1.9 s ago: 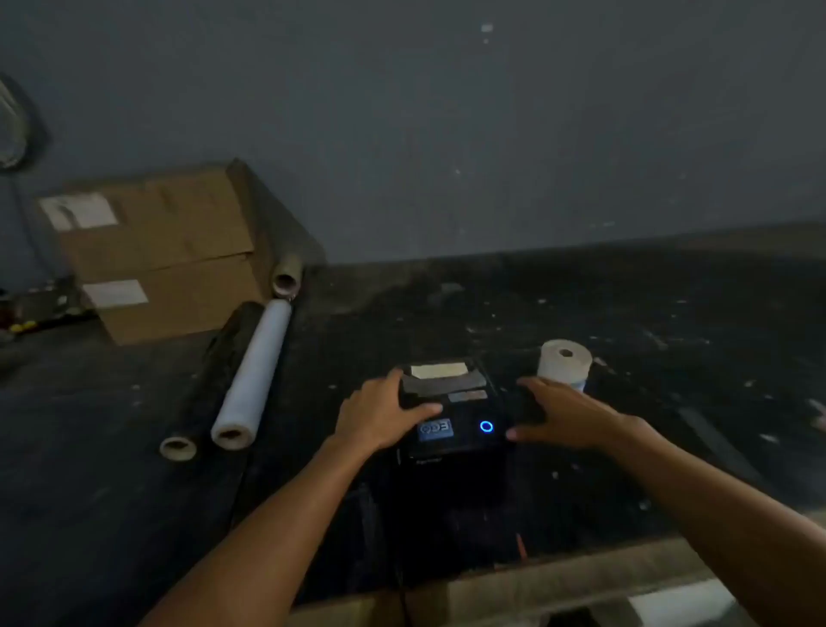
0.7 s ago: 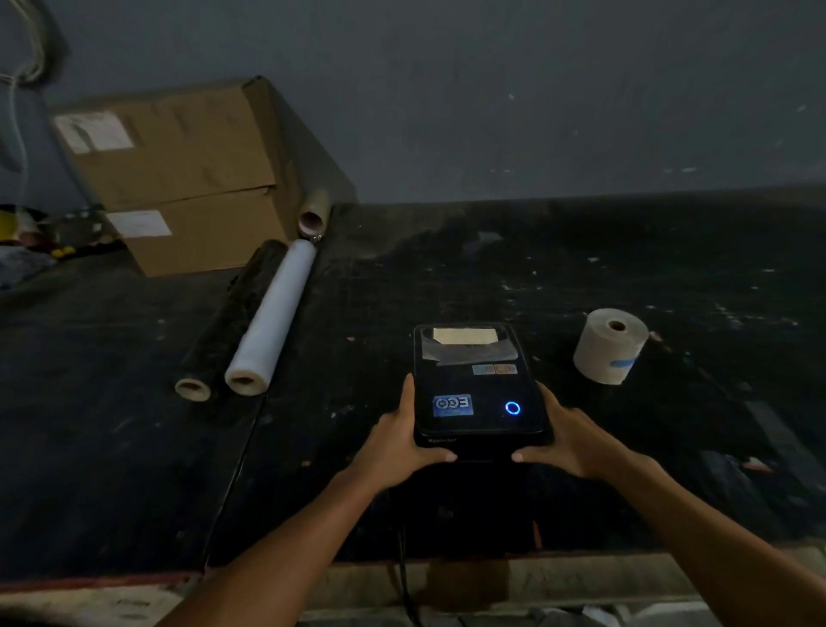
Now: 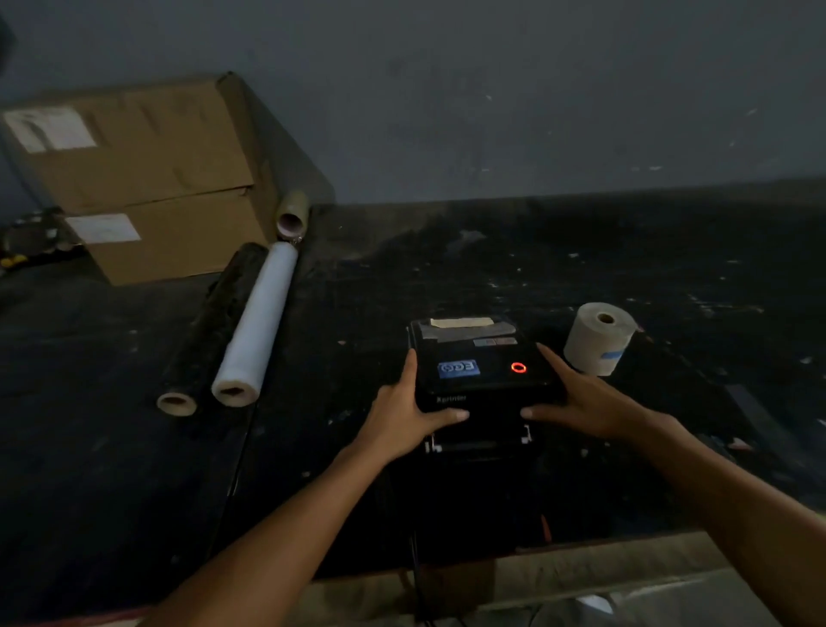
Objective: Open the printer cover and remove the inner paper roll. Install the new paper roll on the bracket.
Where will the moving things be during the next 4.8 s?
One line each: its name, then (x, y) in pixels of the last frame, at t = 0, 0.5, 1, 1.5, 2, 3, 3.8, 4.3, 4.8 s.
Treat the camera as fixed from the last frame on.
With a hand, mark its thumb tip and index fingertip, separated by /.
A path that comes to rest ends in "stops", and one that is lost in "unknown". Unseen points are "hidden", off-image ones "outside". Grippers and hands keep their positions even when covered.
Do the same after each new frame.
black label printer with hinged cover: (478, 371) (467, 306) (460, 318) stops
short empty cardboard core: hidden (466, 369) (466, 369) (466, 369) (487, 344) (649, 387) (628, 420) stops
blue tape strip: (612, 354) (612, 354) (612, 354) (612, 354) (612, 354) (612, 354) (612, 354) (613, 355) (597, 344)
black roll spindle bracket: hidden hidden hidden hidden (524, 340) (682, 384) (658, 413) hidden hidden
black roll guide end plate: hidden hidden hidden hidden (448, 344) (587, 383) (574, 428) hidden hidden
left hand: (468, 413)/(422, 343) (450, 285)/(423, 277) (438, 296)/(400, 278) (462, 362)/(434, 355) (448, 346)/(442, 323) (598, 377)/(573, 356) (570, 416)/(540, 400) (592, 356)/(547, 339) (595, 318)/(546, 324)
right hand: (520, 411)/(536, 340) (505, 271)/(530, 255) (518, 249)/(528, 253) (480, 370)/(497, 347) (527, 342)/(522, 320) (683, 377)/(676, 365) (660, 400)/(658, 390) (608, 330)/(610, 289) (597, 303)/(600, 291)

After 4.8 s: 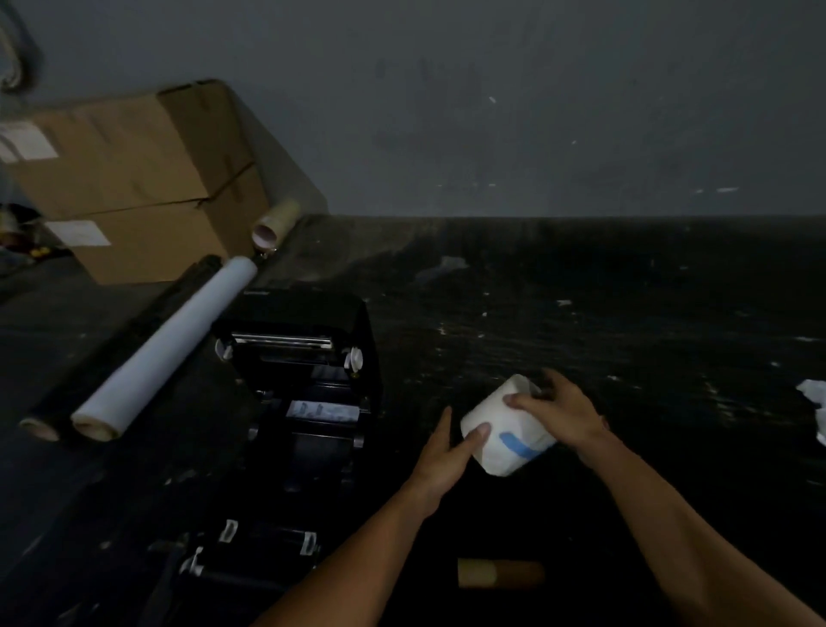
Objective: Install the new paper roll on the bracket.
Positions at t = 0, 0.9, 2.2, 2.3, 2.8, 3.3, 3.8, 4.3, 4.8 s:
white label paper roll: (508, 425) (496, 443) (491, 443) (492, 444) (491, 452) (484, 478) (488, 488) stops
blue tape strip: (516, 445) (509, 456) (568, 509) stops
black roll spindle bracket: hidden hidden hidden hidden hidden (552, 582) (561, 565) (559, 564) (583, 560)
left hand: (492, 419)/(452, 405) (500, 426)/(462, 397) (496, 429)/(477, 406) (497, 432)/(474, 402) (503, 450)/(468, 412) (493, 513)/(455, 441) (503, 538)/(444, 439) (494, 591)/(441, 486) (481, 596)/(440, 479)
right hand: (504, 396)/(535, 373) (519, 447)/(515, 413) (570, 494)/(569, 469) (573, 499)/(568, 474) (588, 502)/(592, 485) (546, 581)/(541, 541) (550, 582)/(551, 546) (549, 579)/(551, 547) (622, 565)/(629, 532)

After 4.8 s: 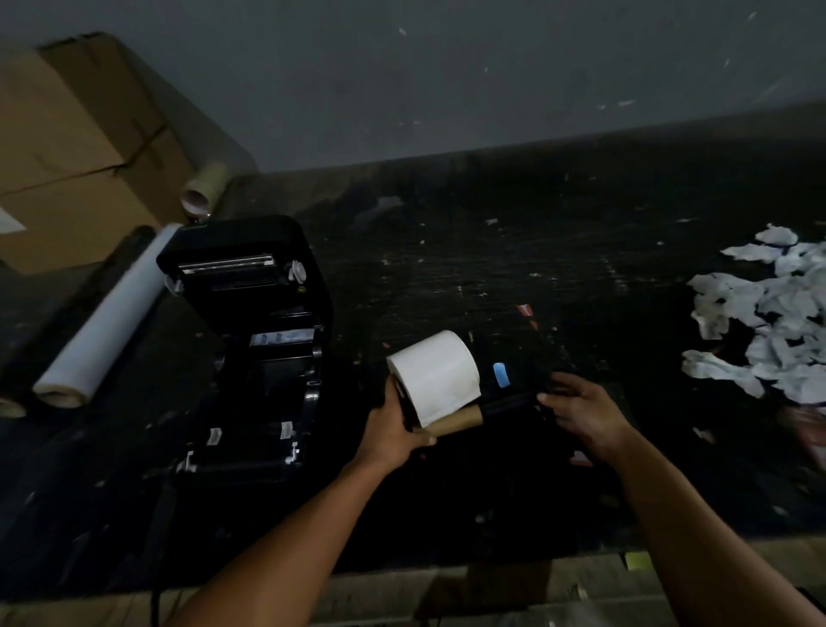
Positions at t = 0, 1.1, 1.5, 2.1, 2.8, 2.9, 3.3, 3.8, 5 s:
black roll spindle bracket: (511, 403) (507, 350) (508, 355) (507, 356) (505, 357) (504, 358) (484, 357) (472, 360) (470, 356)
left hand: (436, 444)/(393, 369) (438, 370)/(409, 334) (434, 365)/(404, 330) (431, 362)/(409, 331) (430, 358)/(414, 332) (431, 358)/(414, 334) (431, 358)/(419, 338) (431, 364)/(411, 335) (362, 417)/(359, 387)
right hand: (537, 397)/(545, 378) (538, 348)/(550, 331) (539, 353)/(549, 336) (538, 356)/(546, 342) (531, 359)/(539, 344) (527, 360)/(535, 343) (492, 370)/(495, 352) (455, 331)/(464, 335) (437, 347)/(454, 329)

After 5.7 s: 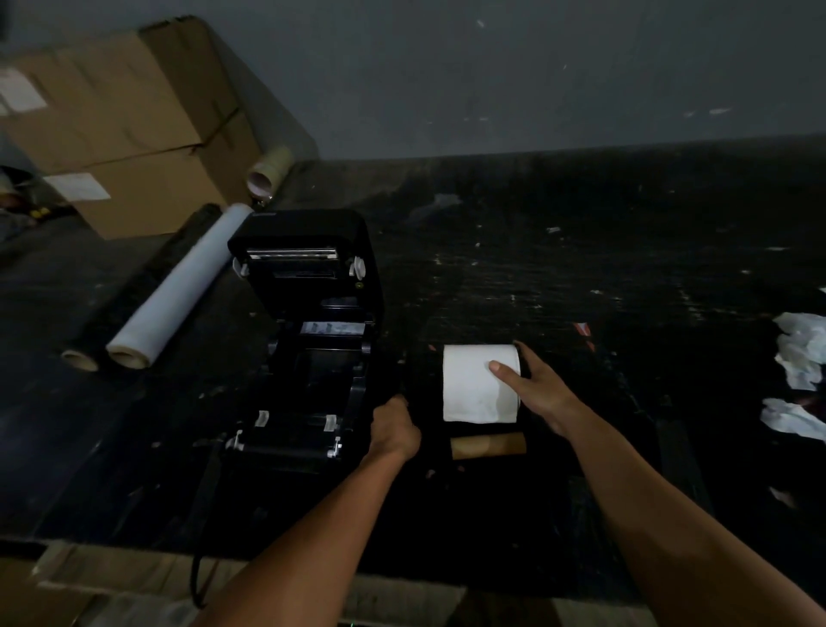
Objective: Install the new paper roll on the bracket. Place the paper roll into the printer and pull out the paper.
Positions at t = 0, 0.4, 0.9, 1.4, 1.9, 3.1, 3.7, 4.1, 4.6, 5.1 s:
white label paper roll: (481, 383) (480, 384) (481, 384) (481, 384) (480, 383) (483, 385) (346, 338) (293, 363) (304, 362) (308, 363)
black roll spindle bracket: (523, 372) (433, 381) (437, 377) (525, 371) (522, 371) (525, 373) (397, 330) (338, 357) (347, 354) (349, 358)
black roll guide end plate: (400, 394) (412, 386) (425, 368) (437, 375) (439, 379) (441, 367) (300, 323) (254, 344) (268, 342) (274, 345)
left hand: (413, 432)/(406, 408) (404, 373)/(397, 357) (421, 366)/(419, 349) (435, 357)/(438, 346) (440, 364)/(442, 365) (443, 352)/(447, 350) (292, 301)/(295, 283) (246, 330)/(255, 314) (254, 328)/(257, 307) (258, 330)/(259, 308)
right hand: (489, 361)/(507, 342) (489, 361)/(507, 342) (489, 361)/(509, 341) (492, 361)/(511, 342) (488, 359)/(508, 341) (530, 377)/(529, 346) (399, 332)/(409, 294) (337, 363)/(342, 333) (349, 361)/(356, 327) (355, 367)/(360, 335)

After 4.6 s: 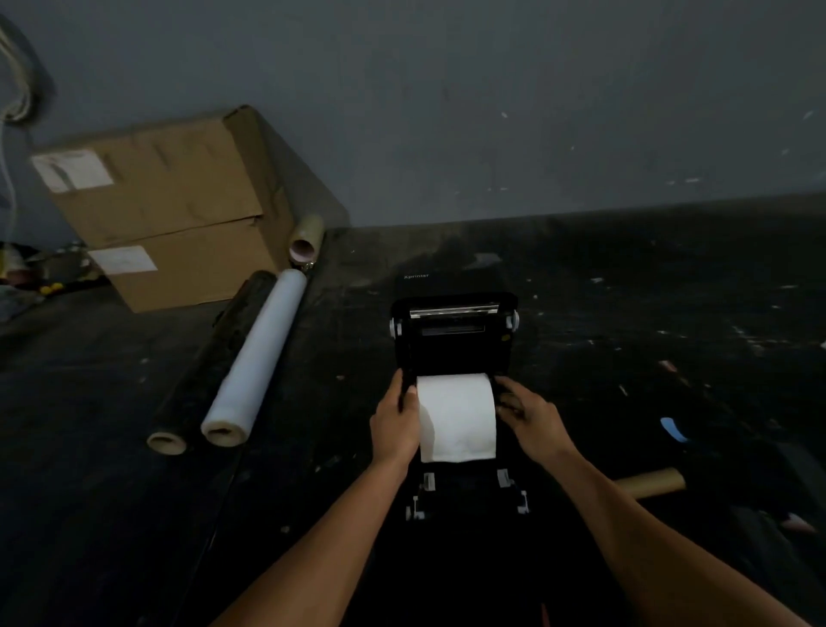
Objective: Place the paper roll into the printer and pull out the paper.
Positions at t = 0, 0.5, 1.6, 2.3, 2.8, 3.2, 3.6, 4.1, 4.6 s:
black roll guide end plate: (414, 401) (419, 404) (417, 421) (417, 421) hidden hidden hidden hidden hidden
left hand: (411, 386)/(398, 366) (414, 389)/(401, 367) (438, 450)/(404, 410) (437, 449)/(413, 410) (439, 446)/(413, 401) (436, 453)/(417, 398) (436, 459)/(421, 397) (433, 459)/(419, 395) (433, 465)/(422, 396)
right hand: (500, 413)/(496, 379) (501, 419)/(497, 386) (493, 450)/(514, 411) (483, 453)/(504, 410) (486, 454)/(512, 419) (495, 446)/(505, 417) (494, 452)/(498, 429) (498, 448)/(504, 428) (496, 455)/(508, 423)

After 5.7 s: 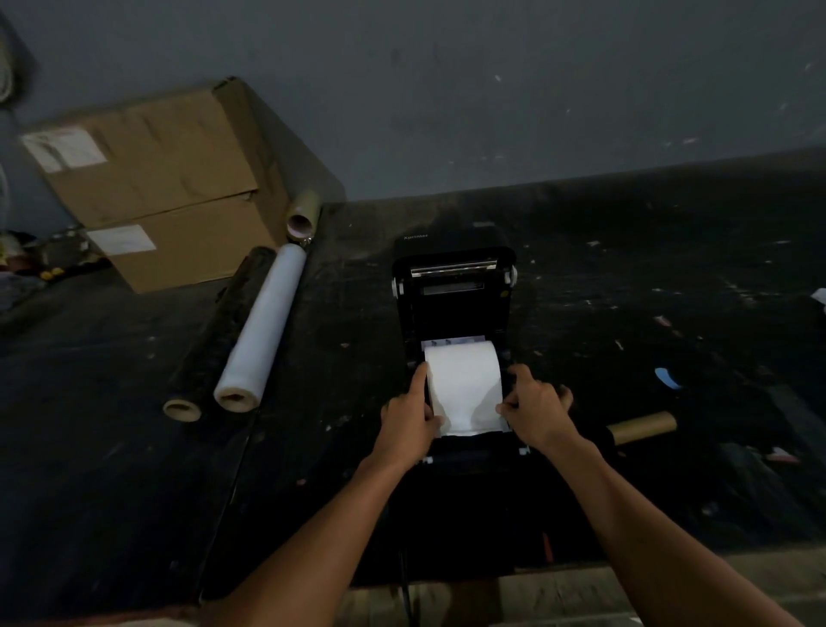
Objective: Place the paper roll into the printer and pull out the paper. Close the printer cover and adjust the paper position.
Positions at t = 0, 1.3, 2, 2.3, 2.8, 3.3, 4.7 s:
white label paper roll: (465, 385) (466, 385) (468, 389) (464, 384) (468, 399) (468, 403) (465, 373)
left hand: (440, 419)/(423, 358) (446, 427)/(460, 382) (449, 444)/(446, 383) (447, 446)/(441, 383) (453, 484)/(443, 423) (456, 503)/(445, 437) (430, 233)/(399, 228)
right hand: (501, 402)/(507, 369) (495, 431)/(488, 405) (501, 443)/(504, 406) (500, 445)/(503, 416) (515, 483)/(511, 445) (520, 499)/(516, 441) (479, 227)/(501, 216)

